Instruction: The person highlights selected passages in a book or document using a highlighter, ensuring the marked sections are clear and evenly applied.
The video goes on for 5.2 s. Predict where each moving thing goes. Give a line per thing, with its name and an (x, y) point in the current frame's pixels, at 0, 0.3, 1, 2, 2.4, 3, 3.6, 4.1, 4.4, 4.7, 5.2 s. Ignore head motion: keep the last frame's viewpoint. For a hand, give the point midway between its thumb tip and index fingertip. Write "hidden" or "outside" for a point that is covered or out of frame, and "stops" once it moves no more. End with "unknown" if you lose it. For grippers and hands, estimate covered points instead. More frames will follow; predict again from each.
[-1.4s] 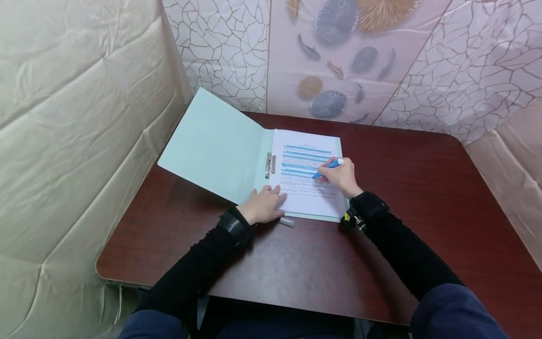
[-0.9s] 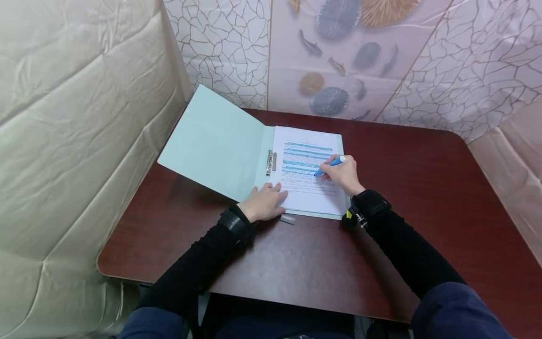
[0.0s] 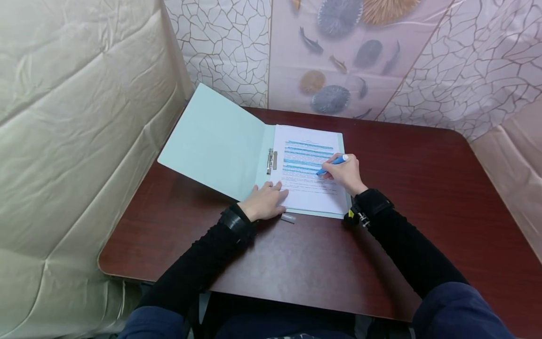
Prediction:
blue highlighter: (333, 165) (333, 165) (335, 166) (337, 166) (339, 166) (341, 166) (343, 166) (345, 166) stops
right hand: (329, 165) (330, 165) (332, 166) (335, 166) (336, 166) (338, 166) (339, 167) (341, 167) (342, 167) stops

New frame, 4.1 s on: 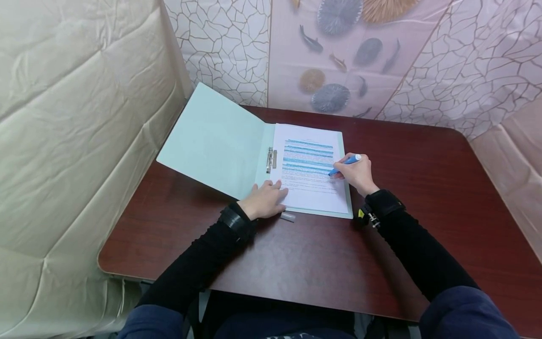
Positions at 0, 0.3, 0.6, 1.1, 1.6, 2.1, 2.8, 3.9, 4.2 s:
blue highlighter: (345, 165) (345, 165) (347, 165) (349, 166) (351, 165) (310, 161) (299, 161) stops
right hand: (341, 166) (342, 166) (343, 165) (345, 166) (346, 164) (308, 159) (297, 159) (294, 163) (295, 164)

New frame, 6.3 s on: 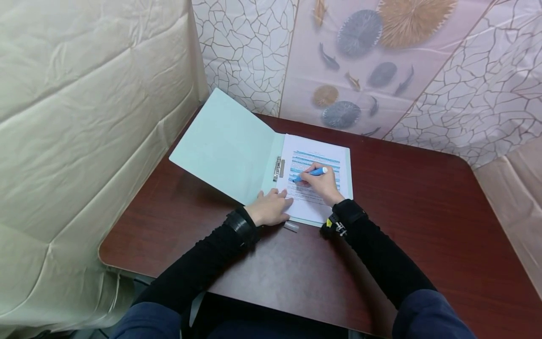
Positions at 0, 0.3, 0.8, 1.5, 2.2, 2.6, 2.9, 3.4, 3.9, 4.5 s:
blue highlighter: (310, 174) (311, 175) (312, 175) (314, 175) (315, 175) (316, 176) (317, 175) stops

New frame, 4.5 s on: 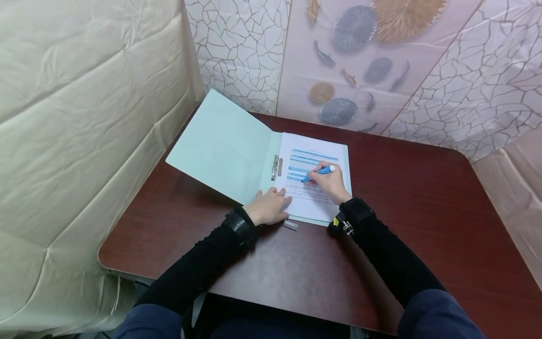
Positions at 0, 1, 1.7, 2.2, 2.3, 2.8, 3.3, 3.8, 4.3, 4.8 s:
blue highlighter: (318, 173) (321, 174) (323, 174) (324, 174) (324, 175) (326, 175) (328, 175) stops
right hand: (316, 174) (319, 175) (321, 175) (322, 175) (322, 175) (324, 175) (326, 176) stops

